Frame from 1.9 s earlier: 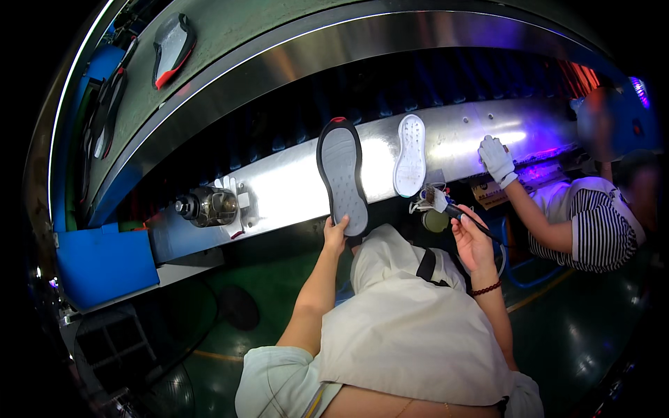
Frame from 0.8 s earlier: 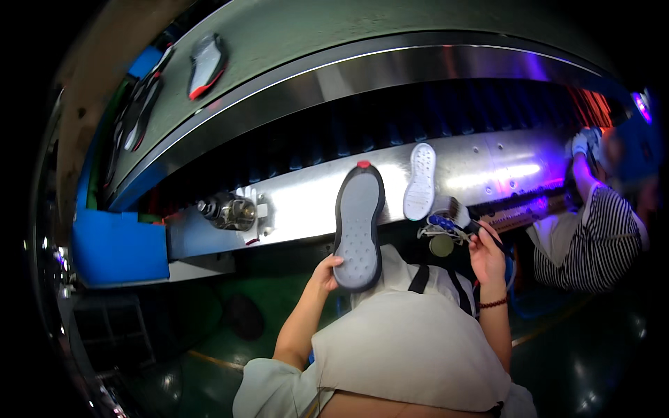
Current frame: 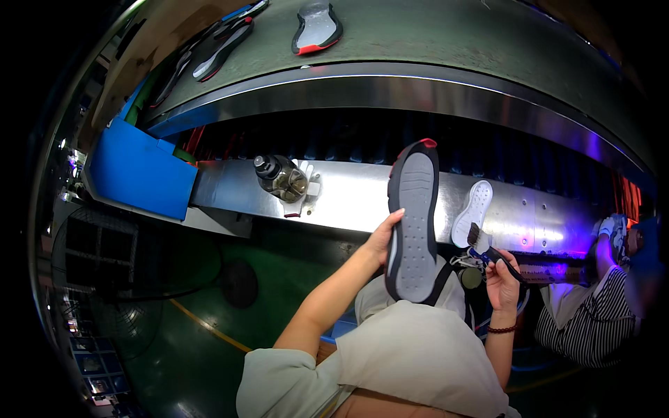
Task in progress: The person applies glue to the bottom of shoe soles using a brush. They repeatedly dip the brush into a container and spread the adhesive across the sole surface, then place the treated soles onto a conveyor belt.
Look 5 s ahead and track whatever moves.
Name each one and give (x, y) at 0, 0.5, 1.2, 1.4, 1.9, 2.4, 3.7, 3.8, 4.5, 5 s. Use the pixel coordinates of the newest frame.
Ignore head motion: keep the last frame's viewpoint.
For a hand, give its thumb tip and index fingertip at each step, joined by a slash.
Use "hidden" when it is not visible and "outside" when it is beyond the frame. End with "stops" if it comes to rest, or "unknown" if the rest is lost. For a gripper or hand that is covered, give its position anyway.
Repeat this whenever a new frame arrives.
gray and black shoe sole with red toe: (414, 222) (432, 210) (404, 198) (410, 199) (399, 191) (421, 190) (399, 149) (394, 148) (403, 147) (403, 142)
black-handled glue brush: (493, 255) (477, 211) (443, 150) (444, 149) (434, 256) (458, 187) (447, 224) (443, 248) (459, 255) (453, 248)
left hand: (403, 211)/(420, 215) (391, 184)/(440, 191) (361, 175)/(423, 180) (366, 175)/(418, 178) (358, 170)/(410, 174) (375, 164)/(432, 174) (348, 126)/(416, 122) (343, 128)/(413, 121) (350, 130)/(420, 124) (348, 128)/(415, 121)
right hand: (499, 263)/(501, 252) (485, 214)/(482, 202) (448, 151)/(448, 142) (436, 146)/(439, 140) (425, 262)/(426, 252) (450, 192)/(448, 180) (443, 234)/(443, 216) (437, 256)/(437, 239) (456, 266)/(456, 251) (448, 257)/(448, 242)

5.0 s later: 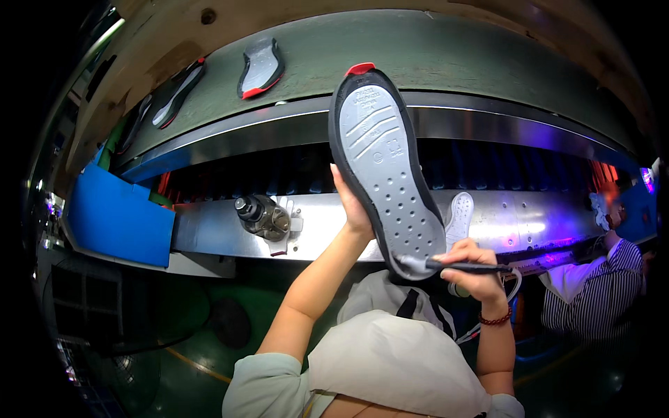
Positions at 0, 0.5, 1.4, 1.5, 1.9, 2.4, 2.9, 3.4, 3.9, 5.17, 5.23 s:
gray and black shoe sole with red toe: (386, 172) (400, 176) (450, 166) (459, 172) (480, 209) (453, 249) (440, 257) (420, 221) (428, 217) (413, 177) (412, 175)
black-handled glue brush: (447, 265) (459, 263) (464, 284) (474, 276) (479, 264) (488, 281) (486, 285) (505, 282) (451, 267) (489, 260) (482, 270)
left hand: (331, 165)/(394, 150) (347, 164)/(413, 154) (395, 199)/(431, 189) (399, 199)/(432, 190) (446, 211)/(460, 208) (438, 226)/(448, 239) (416, 215)/(434, 234) (380, 188)/(416, 201) (394, 181)/(440, 184) (350, 152)/(397, 132) (351, 149)/(398, 130)
right hand: (443, 275)/(442, 261) (456, 271)/(458, 259) (462, 297)/(461, 282) (473, 287)/(471, 270) (476, 276)/(472, 264) (486, 292)/(481, 283) (489, 295)/(483, 286) (502, 289)/(503, 274) (451, 266)/(453, 259) (483, 276)/(484, 262) (478, 280)/(478, 266)

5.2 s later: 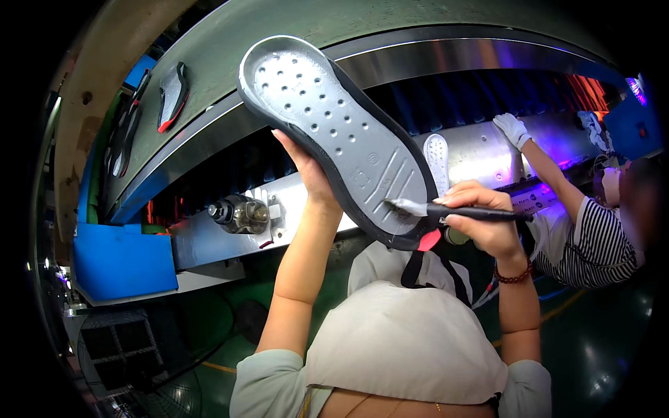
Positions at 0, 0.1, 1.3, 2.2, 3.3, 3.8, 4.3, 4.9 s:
gray and black shoe sole with red toe: (345, 141) (342, 139) (384, 110) (409, 113) (424, 201) (412, 199) (401, 197) (423, 184)
black-handled glue brush: (450, 211) (445, 224) (418, 234) (433, 243) (469, 236) (484, 215) (497, 218) (437, 209)
left hand: (270, 138)/(314, 101) (270, 135)/(314, 99) (329, 165)/(366, 139) (330, 155)/(369, 133) (380, 174)/(406, 184) (360, 180)/(382, 185) (336, 182)/(359, 185) (366, 184)/(398, 184)
right hand: (447, 230)/(443, 215) (444, 235)/(439, 220) (416, 241)/(412, 224) (436, 240)/(428, 227) (470, 246)/(461, 240) (485, 225)/(478, 218) (493, 229)/(488, 221) (440, 212)/(434, 206)

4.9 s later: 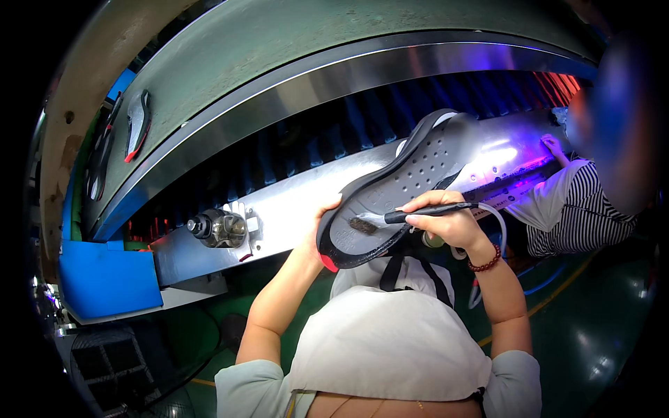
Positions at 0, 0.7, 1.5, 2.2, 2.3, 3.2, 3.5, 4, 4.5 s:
gray and black shoe sole with red toe: (395, 190) (385, 200) (346, 200) (319, 207) (318, 210) (202, 60) stops
black-handled glue brush: (408, 215) (432, 161) (362, 224) (338, 238) (347, 243) (432, 213) (424, 210) (386, 198) (403, 197)
left hand: (336, 194)/(369, 192) (352, 207)/(381, 204) (308, 213)/(341, 203) (287, 213)/(317, 207) (284, 215)/(314, 211) (334, 181)/(347, 183) (329, 242)/(332, 247) (313, 247)/(322, 262) (328, 235)/(333, 251)
right hand: (410, 218)/(404, 212) (425, 166)/(430, 153) (367, 219)/(364, 217) (338, 241)/(336, 235) (358, 233)/(352, 230) (445, 213)/(439, 207) (439, 212)/(433, 206) (399, 195)/(392, 191) (421, 196)/(413, 193)

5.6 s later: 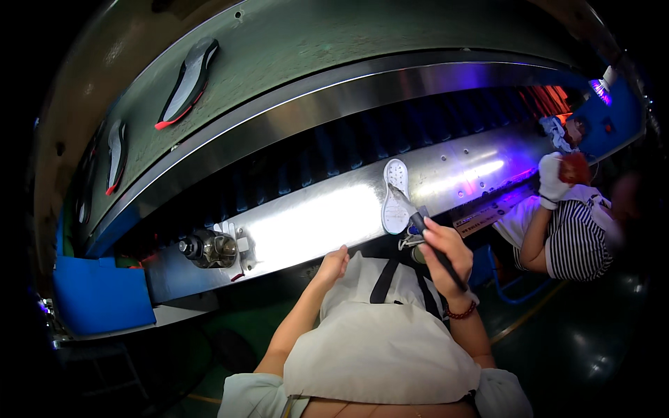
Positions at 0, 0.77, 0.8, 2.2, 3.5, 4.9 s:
black-handled glue brush: (420, 225) (438, 224) (440, 223) (273, 250) (213, 213) (138, 242)
gray and black shoe sole with red toe: (115, 157) (115, 157) (115, 157) (113, 178) (106, 214) (131, 231)
left hand: (344, 245)/(346, 261) (366, 239)/(367, 255) (368, 239)/(369, 255) (128, 174)/(102, 191) (135, 215)/(127, 211) (142, 265)/(152, 235)
right hand: (424, 244)/(427, 231) (438, 244)/(437, 239) (439, 241)/(439, 235) (288, 253)/(288, 244) (227, 212)/(225, 203) (155, 246)/(143, 240)

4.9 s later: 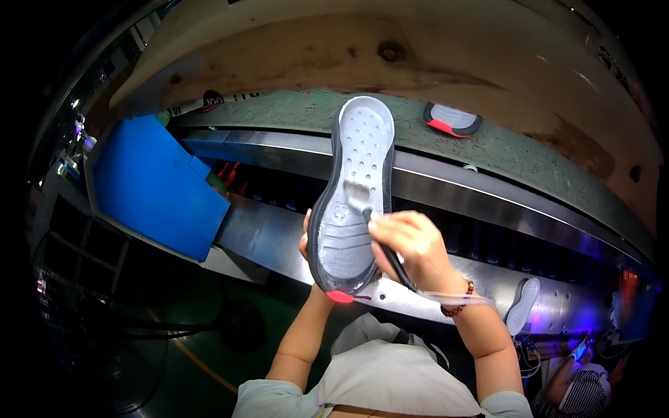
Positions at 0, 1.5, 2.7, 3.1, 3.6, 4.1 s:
black-handled glue brush: (378, 230) (504, 340) (523, 360) (544, 312) stops
gray and black shoe sole with red toe: (352, 199) hidden (326, 99) stops
left hand: (301, 233)/(332, 207) (423, 327)/(430, 302) (420, 315)/(422, 299) (351, 339)/(343, 332) (384, 338)/(375, 333) unknown
right hand: (382, 245)/(378, 229) (476, 357)/(478, 352) (494, 364)/(492, 357) (515, 314)/(510, 305) (454, 344)/(451, 347) (468, 345)/(465, 345)

